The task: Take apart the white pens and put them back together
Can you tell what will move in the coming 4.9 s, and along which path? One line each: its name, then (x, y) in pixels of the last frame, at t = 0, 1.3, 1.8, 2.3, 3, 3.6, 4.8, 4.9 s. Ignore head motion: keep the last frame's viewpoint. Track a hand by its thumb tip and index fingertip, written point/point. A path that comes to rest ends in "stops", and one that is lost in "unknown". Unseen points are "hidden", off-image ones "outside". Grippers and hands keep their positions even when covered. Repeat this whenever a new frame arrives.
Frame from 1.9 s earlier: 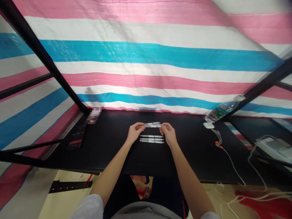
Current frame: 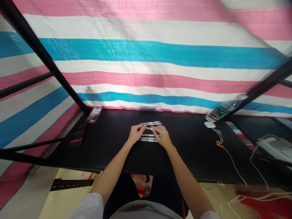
white pen with grey grip: (150, 128) (151, 125) (155, 127) (154, 128) (165, 126) (169, 126) (164, 125) (163, 125)
left hand: (146, 126)/(143, 133) (143, 123)/(143, 124) (139, 122)/(138, 124) (145, 125)/(145, 126) (137, 119)/(137, 121) (139, 120)/(138, 122) stops
right hand: (153, 130)/(150, 128) (156, 129)/(151, 126) (156, 129)/(151, 125) (154, 129)/(149, 126) (162, 124)/(162, 122) (171, 121)/(167, 120) (161, 125)/(161, 124) (161, 125)/(161, 123)

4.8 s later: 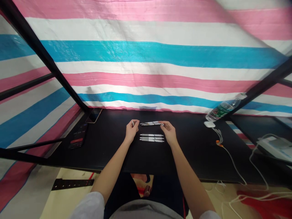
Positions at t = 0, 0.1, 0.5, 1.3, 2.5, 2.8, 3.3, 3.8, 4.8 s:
white pen with grey grip: (163, 125) (163, 125) (159, 128) (158, 131) (157, 131) (158, 129) stops
left hand: (139, 121)/(139, 122) (139, 120)/(139, 122) (143, 123)/(143, 124) (141, 121)/(143, 123) (145, 124)/(147, 125) (138, 119)/(142, 122) (142, 122)/(143, 121) (139, 121)/(138, 124) (143, 124)/(142, 122)
right hand: (161, 125)/(161, 124) (161, 125)/(161, 123) (159, 128)/(156, 128) (155, 129)/(151, 127) (154, 129)/(150, 128) (156, 128)/(153, 126) (157, 127)/(154, 125) stops

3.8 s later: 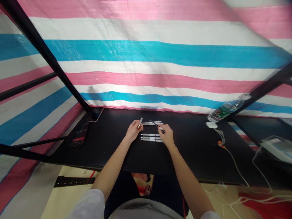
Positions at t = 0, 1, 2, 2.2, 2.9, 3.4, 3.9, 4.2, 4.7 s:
white pen with grey grip: (160, 128) (160, 128) (159, 130) (158, 130) (157, 129) (161, 125) (159, 127) (156, 127) (152, 128)
left hand: (141, 120)/(139, 123) (144, 124)/(143, 122) (142, 122)/(142, 121) (144, 123)/(144, 122) (149, 128)/(149, 127) (144, 124)/(144, 123) (146, 126)/(145, 124) stops

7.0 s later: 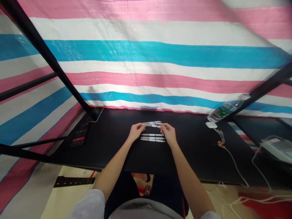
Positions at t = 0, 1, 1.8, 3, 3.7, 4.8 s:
white pen with grey grip: (154, 126) (154, 126) (154, 126) (170, 127) (165, 127) (152, 131)
right hand: (161, 124)/(160, 126) (161, 124)/(160, 126) (161, 124)/(160, 126) (185, 122)/(181, 129) (179, 121)/(176, 128) (157, 128)/(157, 131)

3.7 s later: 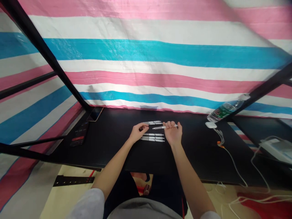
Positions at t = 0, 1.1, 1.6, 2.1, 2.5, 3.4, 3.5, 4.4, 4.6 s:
white pen with grey grip: (164, 127) (152, 130) (150, 130) (151, 130) (151, 130) (152, 133) stops
thin pen refill: hidden hidden hidden hidden (93, 121) (130, 122) hidden hidden hidden
left hand: (148, 127)/(149, 126) (145, 129)/(147, 128) (104, 121)/(101, 118) (100, 125)/(97, 122) (108, 122)/(108, 119) (130, 123)/(133, 122) (132, 121)/(134, 120) (142, 127)/(143, 126) (142, 126)/(143, 127)
right hand: (179, 121)/(175, 128) (157, 128)/(156, 131) (156, 128)/(155, 131) (157, 128)/(156, 131) (157, 128)/(156, 131) (161, 126)/(160, 126) (162, 125)/(161, 122) stops

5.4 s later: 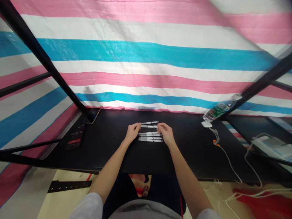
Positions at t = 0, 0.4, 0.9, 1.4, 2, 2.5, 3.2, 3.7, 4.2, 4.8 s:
white pen with grey grip: (149, 127) (149, 128) (150, 128) (150, 127) (150, 127) (149, 128) (155, 129) (153, 129) (154, 131) (165, 125)
left hand: (140, 123)/(138, 131) (142, 124)/(140, 130) (144, 127)/(145, 124) (145, 128)/(146, 123) (144, 126)/(144, 127) (144, 126)/(144, 127) (132, 120)/(132, 120) (143, 125)/(144, 125) (142, 124)/(142, 124) (137, 120)/(136, 121)
right hand: (158, 125)/(157, 126) (154, 129)/(151, 127) (156, 129)/(152, 128) (154, 128)/(151, 127) (153, 130)/(149, 127) (152, 129)/(149, 127) (155, 128)/(150, 126) (153, 130)/(148, 126) (153, 130)/(148, 126) (167, 121)/(163, 119)

